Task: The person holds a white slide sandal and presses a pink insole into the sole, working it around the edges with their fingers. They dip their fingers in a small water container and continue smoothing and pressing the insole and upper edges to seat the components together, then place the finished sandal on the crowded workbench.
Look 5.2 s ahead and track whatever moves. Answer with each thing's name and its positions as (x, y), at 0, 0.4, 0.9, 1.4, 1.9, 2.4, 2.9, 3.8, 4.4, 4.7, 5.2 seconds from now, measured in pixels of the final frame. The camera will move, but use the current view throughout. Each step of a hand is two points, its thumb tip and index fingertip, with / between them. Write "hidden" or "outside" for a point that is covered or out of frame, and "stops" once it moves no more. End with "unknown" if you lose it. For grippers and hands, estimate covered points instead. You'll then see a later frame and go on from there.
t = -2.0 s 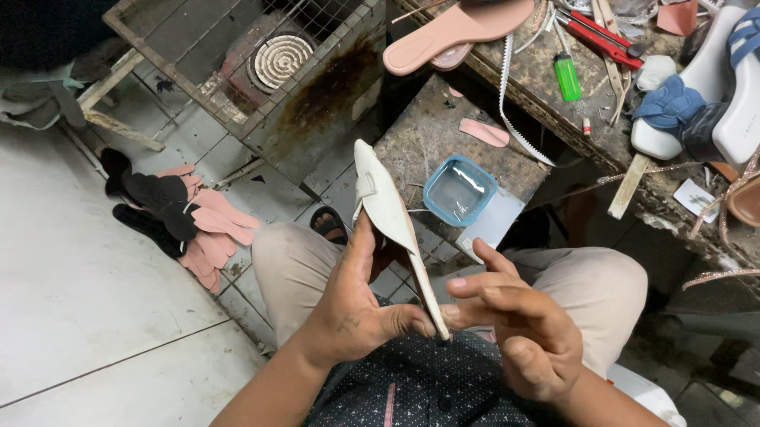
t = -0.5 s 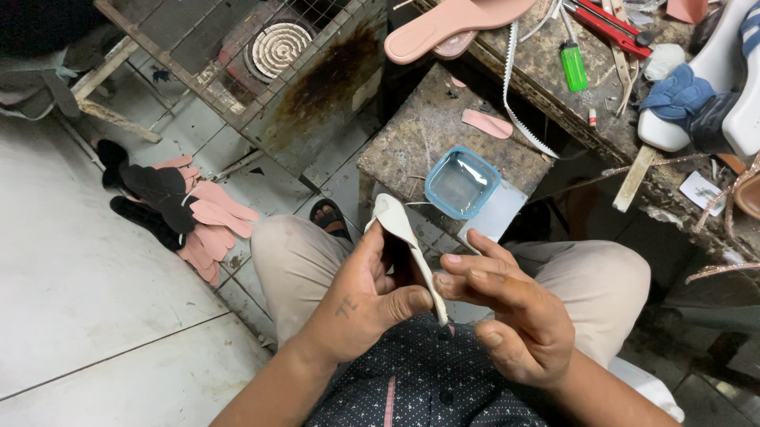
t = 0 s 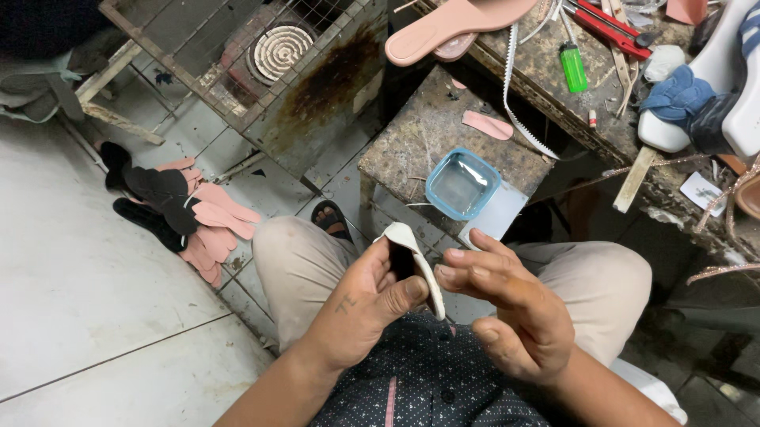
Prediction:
white slide sandal with pink underside: (413, 263) (413, 268) (413, 269) (443, 235) (428, 253) (427, 255) (424, 266) (423, 273) (363, 264) (342, 284) (355, 287)
left hand: (417, 285)/(426, 241) (411, 274)/(426, 255) (401, 262)/(425, 257) (437, 284)/(438, 258) (413, 288)/(422, 281) (416, 311)/(413, 299) (421, 325)/(407, 307) (402, 321)/(402, 309) (331, 247)/(350, 246) (313, 242)/(332, 256) (325, 246)/(339, 264)
right hand: (481, 324)/(476, 271) (471, 329)/(470, 274) (462, 333)/(458, 289) (452, 258)/(529, 218) (490, 302)/(563, 209) (483, 375)/(519, 231) (487, 386)/(514, 226) (438, 325)/(504, 224) (456, 224)/(478, 163) (443, 231)/(460, 174) (465, 241)/(472, 195)

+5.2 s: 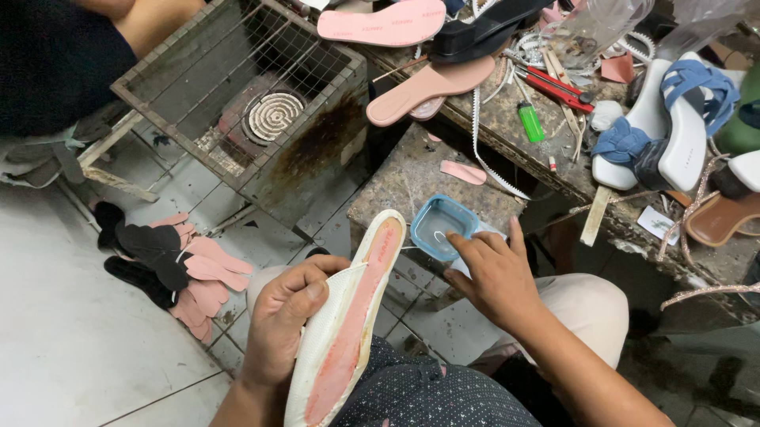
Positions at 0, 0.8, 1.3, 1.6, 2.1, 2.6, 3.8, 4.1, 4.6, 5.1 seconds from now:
white slide sandal with pink underside: (347, 323) (402, 322) (400, 322) (397, 320) (394, 322) (394, 322) (377, 311) (379, 316) (380, 321) (372, 319)
left hand: (318, 285)/(331, 301) (387, 335)/(373, 343) (392, 335)/(375, 344) (387, 330)/(373, 341) (389, 326)/(375, 335) (388, 323)/(377, 332) (387, 309)/(373, 313) (379, 311)/(368, 318) (379, 319)/(365, 328) (356, 284)/(361, 304)
right hand: (449, 275)/(451, 232) (449, 351)/(480, 262) (450, 337)/(480, 249) (441, 347)/(456, 269) (437, 328)/(456, 263) (440, 311)/(462, 245) (419, 322)/(428, 276) (427, 312)/(433, 273) (436, 299)/(449, 260) (437, 294)/(449, 250)

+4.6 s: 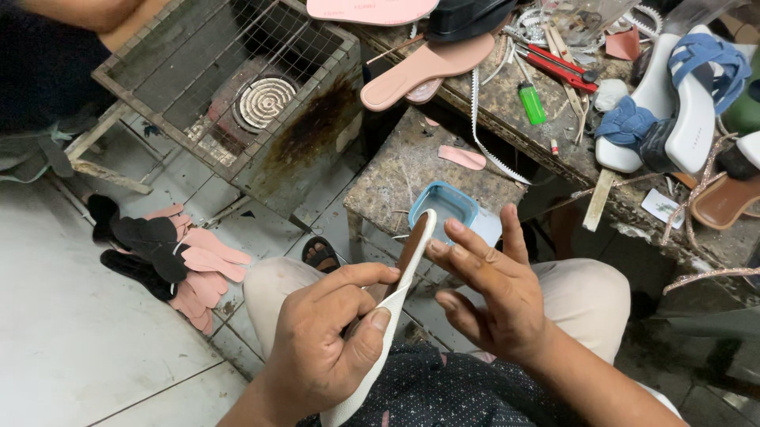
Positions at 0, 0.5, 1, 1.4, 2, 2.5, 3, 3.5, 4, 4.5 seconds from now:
white slide sandal with pink underside: (384, 316) (374, 312) (325, 296) (333, 304) (393, 308) (344, 294) (385, 280) (414, 264) (419, 290) (413, 293)
left hand: (382, 313)/(368, 323) (357, 277)/(363, 297) (280, 254)/(324, 238) (294, 255)/(341, 246) (361, 257)/(398, 248) (305, 243)/(362, 238) (355, 229)/(393, 228) (389, 208)/(444, 182) (396, 225)/(430, 227) (394, 233)/(428, 238)
right hand: (441, 290)/(456, 249) (443, 285)/(455, 239) (436, 238)/(444, 193) (438, 256)/(442, 227) (429, 334)/(423, 292) (429, 251)/(442, 203) (485, 258)/(475, 224) (435, 358)/(418, 323) (465, 284)/(459, 236) (462, 377)/(454, 340)

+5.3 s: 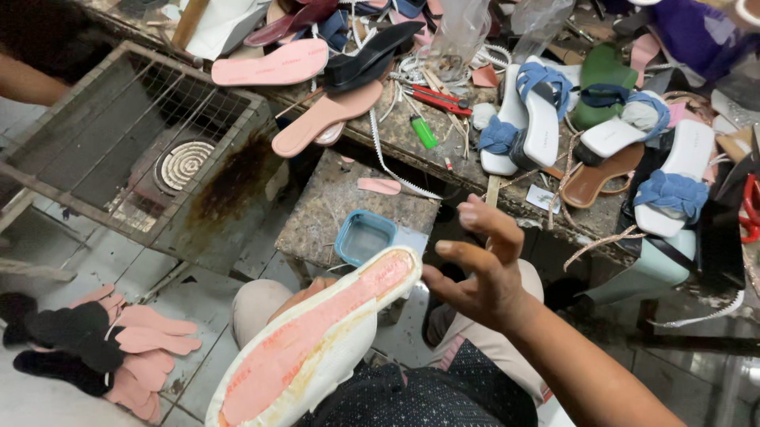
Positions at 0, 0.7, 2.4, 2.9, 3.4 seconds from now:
white slide sandal with pink underside: (311, 344) (348, 229) (378, 245) (362, 220) (346, 195)
white slide sandal with pink underside: hidden outside outside outside (669, 46)
left hand: (322, 277)/(357, 284) (319, 252)/(333, 248) (374, 273)/(384, 264) unknown
right hand: (420, 268)/(446, 245) (485, 254)/(442, 230) (587, 101)/(594, 79) outside (644, 135)/(625, 140)

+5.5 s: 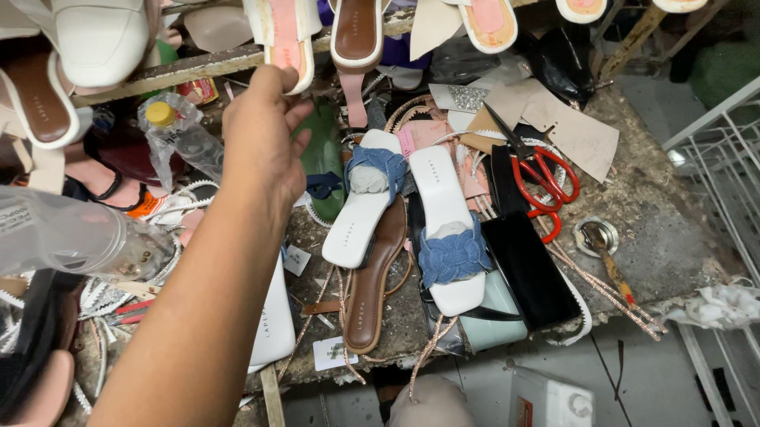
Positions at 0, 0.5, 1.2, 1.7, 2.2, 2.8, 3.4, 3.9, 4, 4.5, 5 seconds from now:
left hand: (285, 78)/(295, 77) outside outside outside outside outside outside unknown

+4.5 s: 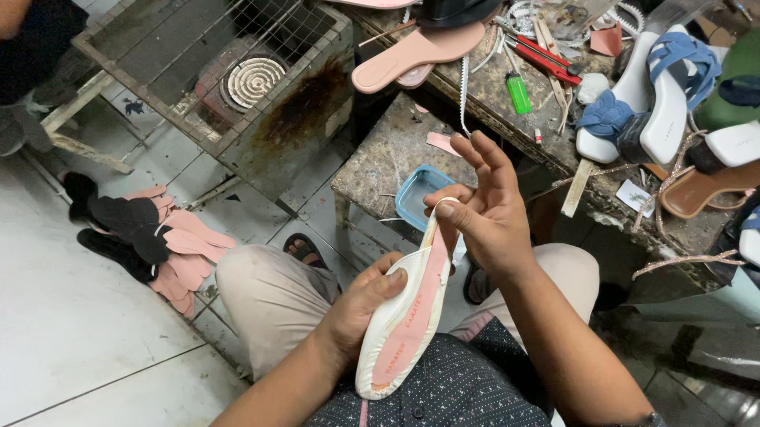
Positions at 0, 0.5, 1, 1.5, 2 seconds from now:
white slide sandal with pink underside: (408, 302) (386, 307) (403, 297) (418, 280) (419, 280)
left hand: (400, 271)/(419, 271) (388, 295)/(398, 278) (412, 307)/(408, 275) (418, 295)/(423, 281) (413, 283)/(414, 292)
right hand: (446, 206)/(475, 136) (440, 248)/(454, 178) (410, 272)/(443, 177) (427, 256)/(467, 165) (429, 257)/(465, 173)

